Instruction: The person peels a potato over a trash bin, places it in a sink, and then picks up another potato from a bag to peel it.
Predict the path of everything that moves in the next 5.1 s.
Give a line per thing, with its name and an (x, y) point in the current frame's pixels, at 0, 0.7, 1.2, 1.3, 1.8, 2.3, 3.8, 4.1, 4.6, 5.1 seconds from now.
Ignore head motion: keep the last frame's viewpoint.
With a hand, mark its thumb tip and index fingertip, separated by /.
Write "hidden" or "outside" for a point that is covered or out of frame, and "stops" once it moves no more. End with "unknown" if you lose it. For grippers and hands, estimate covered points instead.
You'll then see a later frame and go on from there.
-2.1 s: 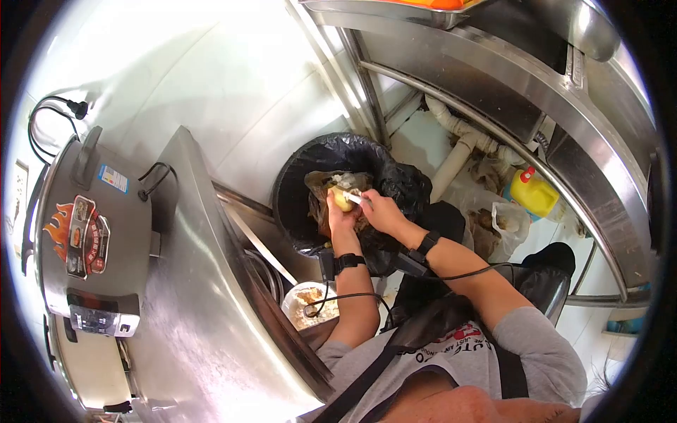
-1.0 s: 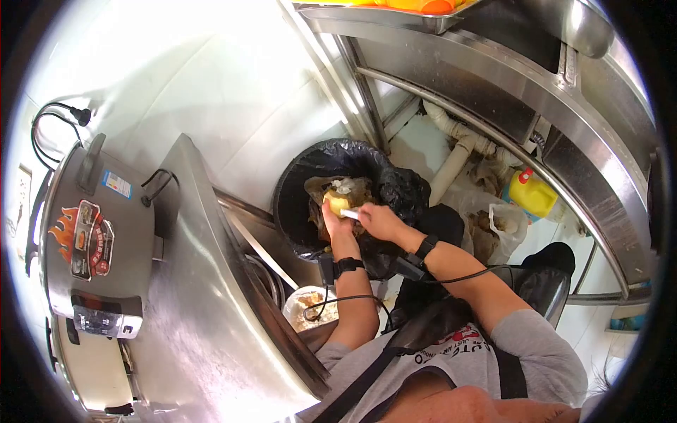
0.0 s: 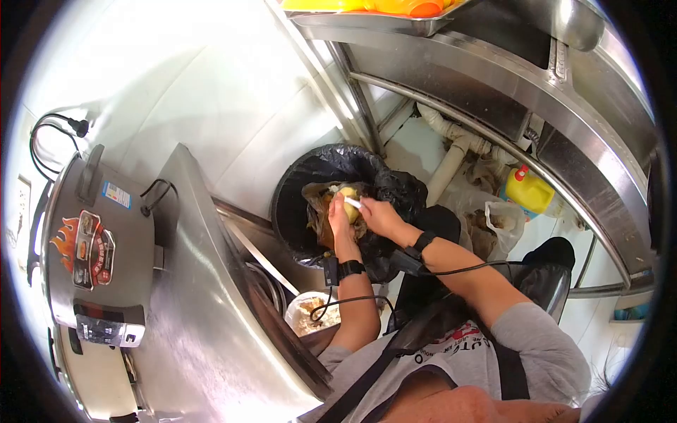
yellow potato: (349, 203) (343, 206) (347, 206) (343, 206) (349, 208) (346, 208) (350, 208) (343, 209) (341, 214) (350, 208)
white vegetable peeler: (354, 203) (356, 230) (353, 207) (353, 228) (356, 200) (354, 211) (358, 194) (354, 231) (352, 228) (357, 193)
right hand: (363, 207)/(364, 201) (361, 230)/(364, 231) (361, 207)/(361, 202) (362, 222)/(364, 221) (365, 204)/(363, 201) (361, 219)/(361, 209) (367, 196)/(368, 191) (361, 233)/(364, 233) (361, 234)/(361, 225) (364, 198)/(364, 191)

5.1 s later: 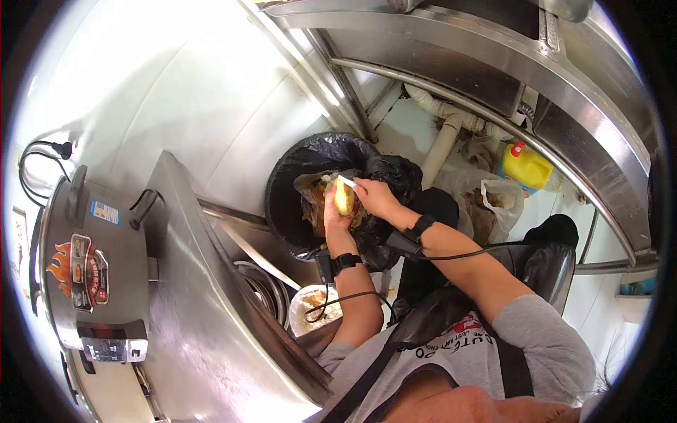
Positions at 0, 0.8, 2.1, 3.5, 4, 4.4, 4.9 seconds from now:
yellow potato: (343, 198) (337, 194) (330, 205) (331, 203) (333, 200) (331, 197) (325, 197)
white vegetable peeler: (348, 182) (350, 219) (344, 220) (341, 208) (347, 212) (343, 207) (344, 206)
left hand: (330, 184)/(342, 183) (323, 186)/(335, 184) (308, 205)/(325, 192) (312, 201)/(327, 191) (309, 200)/(326, 191) (308, 199)/(325, 187) (299, 200)/(321, 185)
right hand: (355, 187)/(355, 178) (357, 221)/(360, 222) (355, 228)/(354, 215) (350, 213)/(348, 202) (357, 216)/(355, 202) (355, 214)/(353, 201) (351, 211)/(349, 200)

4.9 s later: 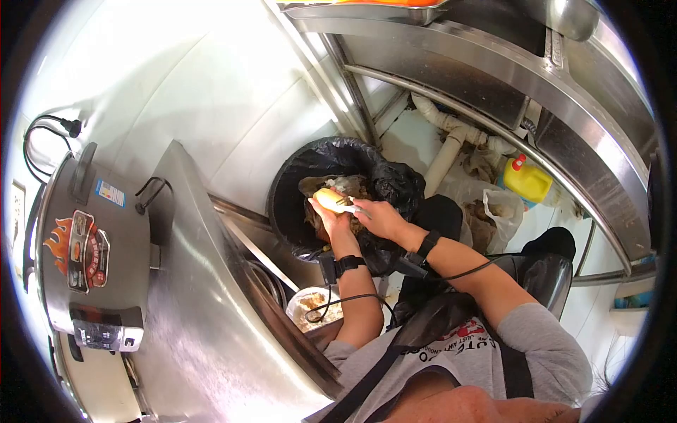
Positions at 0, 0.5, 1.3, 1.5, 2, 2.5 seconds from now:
yellow potato: (330, 200) (324, 202) (357, 174) (494, 69) (614, 115) hidden
white vegetable peeler: (350, 208) (364, 210) (512, 226) (505, 225) (519, 237) (531, 234)
left hand: (305, 200)/(327, 188) (295, 208)/(310, 186) (327, 175)/(361, 155) (474, 49)/(503, 48) (618, 126)/(614, 113) unknown
right hand: (357, 213)/(355, 202) (372, 217)/(373, 210) (521, 238)/(520, 228) (513, 235)/(512, 223) (520, 247)/(522, 232) (535, 245)/(538, 229)

